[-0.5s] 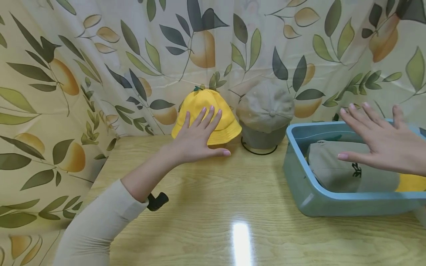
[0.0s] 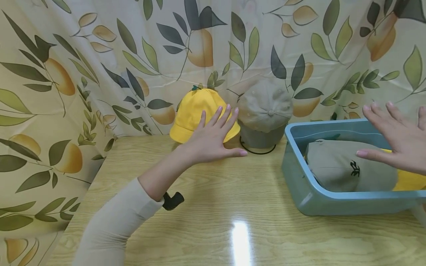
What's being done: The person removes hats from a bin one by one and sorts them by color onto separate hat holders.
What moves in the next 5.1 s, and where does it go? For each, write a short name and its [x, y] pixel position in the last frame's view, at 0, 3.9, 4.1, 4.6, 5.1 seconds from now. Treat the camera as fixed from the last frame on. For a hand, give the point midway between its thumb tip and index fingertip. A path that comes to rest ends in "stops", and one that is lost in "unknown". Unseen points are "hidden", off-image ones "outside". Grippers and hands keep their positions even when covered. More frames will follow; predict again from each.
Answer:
blue plastic bin: [359, 170] [346, 169] [344, 169] [340, 170] [338, 171]
grey baseball cap with black R logo: [349, 168] [335, 168] [333, 169] [327, 170] [325, 171]
yellow bucket hat with green sprout: [407, 181] [388, 172] [385, 173] [381, 174] [380, 176]
left hand: [250, 131] [327, 179] [324, 179] [317, 180] [311, 182]
right hand: [364, 129] [402, 173] [399, 173] [394, 175] [396, 177]

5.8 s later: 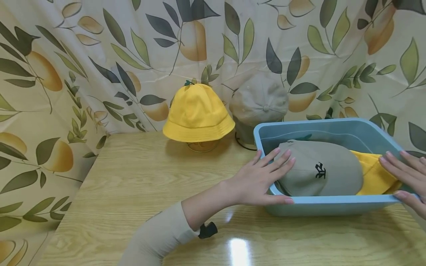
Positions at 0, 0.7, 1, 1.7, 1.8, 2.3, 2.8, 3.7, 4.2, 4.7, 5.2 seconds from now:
blue plastic bin: [331, 168] [325, 170] [321, 171] [310, 170] [307, 170] [301, 171] [294, 171] [283, 172] [275, 171] [267, 171] [259, 172]
grey baseball cap with black R logo: [318, 169] [312, 170] [308, 171] [297, 171] [295, 171] [289, 172] [282, 172] [272, 173] [263, 173] [255, 172] [248, 173]
yellow bucket hat with green sprout: [373, 175] [369, 177] [364, 177] [352, 178] [350, 178] [343, 178] [337, 178] [326, 180] [315, 178] [306, 179] [300, 180]
left hand: [299, 180] [292, 182] [288, 183] [276, 186] [274, 186] [266, 187] [258, 187] [243, 187] unknown
right hand: [386, 173] [378, 175] [375, 176] [360, 178] [358, 178] [352, 178] [343, 179] [329, 182] [319, 185] [310, 188] [303, 188]

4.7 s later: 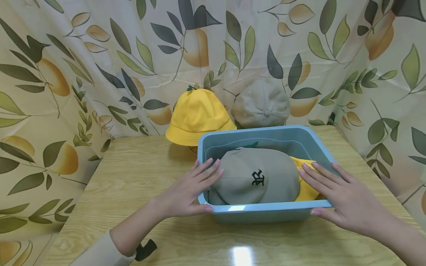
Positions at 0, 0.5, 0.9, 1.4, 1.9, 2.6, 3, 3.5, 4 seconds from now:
blue plastic bin: [268, 174] [260, 175] [254, 176] [249, 176] stops
grey baseball cap with black R logo: [256, 176] [249, 177] [242, 177] [236, 178] stops
yellow bucket hat with green sprout: [306, 183] [299, 183] [293, 185] [287, 185] [288, 189] [286, 185] stops
left hand: [225, 189] [217, 190] [209, 191] [202, 190] [206, 186] [209, 182] stops
right hand: [311, 192] [303, 192] [295, 194] [290, 195] [284, 188] [253, 158] [232, 153] [225, 171] [227, 174]

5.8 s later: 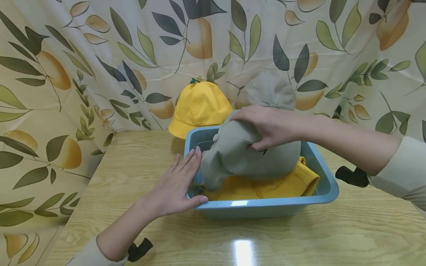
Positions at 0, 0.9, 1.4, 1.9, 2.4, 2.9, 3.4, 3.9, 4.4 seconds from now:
grey baseball cap with black R logo: [252, 149] [262, 128] [265, 113] [254, 113] [249, 101] [256, 91] [249, 82] [255, 41] [263, 38]
left hand: [212, 175] [245, 163] [269, 160] [266, 152] [251, 144] [247, 122] [239, 105] [248, 66] [258, 62]
right hand: [247, 134] [268, 100] [277, 83] [276, 83] [284, 76] [288, 92] [277, 114] [293, 67] [301, 60]

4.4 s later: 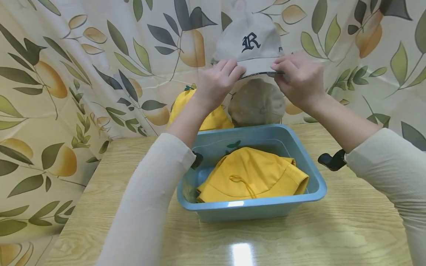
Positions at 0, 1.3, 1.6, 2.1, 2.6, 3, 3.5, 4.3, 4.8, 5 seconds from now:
grey baseball cap with black R logo: [249, 48] [259, 93] stops
left hand: [246, 69] [263, 115] [265, 124] [265, 133] [254, 125] [234, 138] [214, 154] [206, 178] stops
right hand: [284, 67] [292, 115] [293, 123] [292, 128] [286, 126] [274, 129] [257, 140] [261, 157] [262, 160] [257, 161]

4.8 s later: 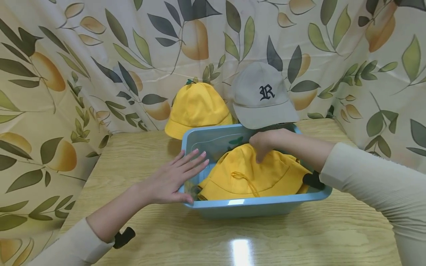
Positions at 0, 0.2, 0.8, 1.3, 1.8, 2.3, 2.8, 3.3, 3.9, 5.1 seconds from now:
yellow bucket hat with green sprout: [254, 173] [253, 173] [251, 172] [254, 162] [258, 139] [258, 118] [258, 115] [264, 119] [255, 131] [251, 140]
right hand: [265, 158] [260, 159] [258, 156] [262, 143] [274, 120] [274, 96] [274, 92] [285, 95] [277, 105] [278, 99]

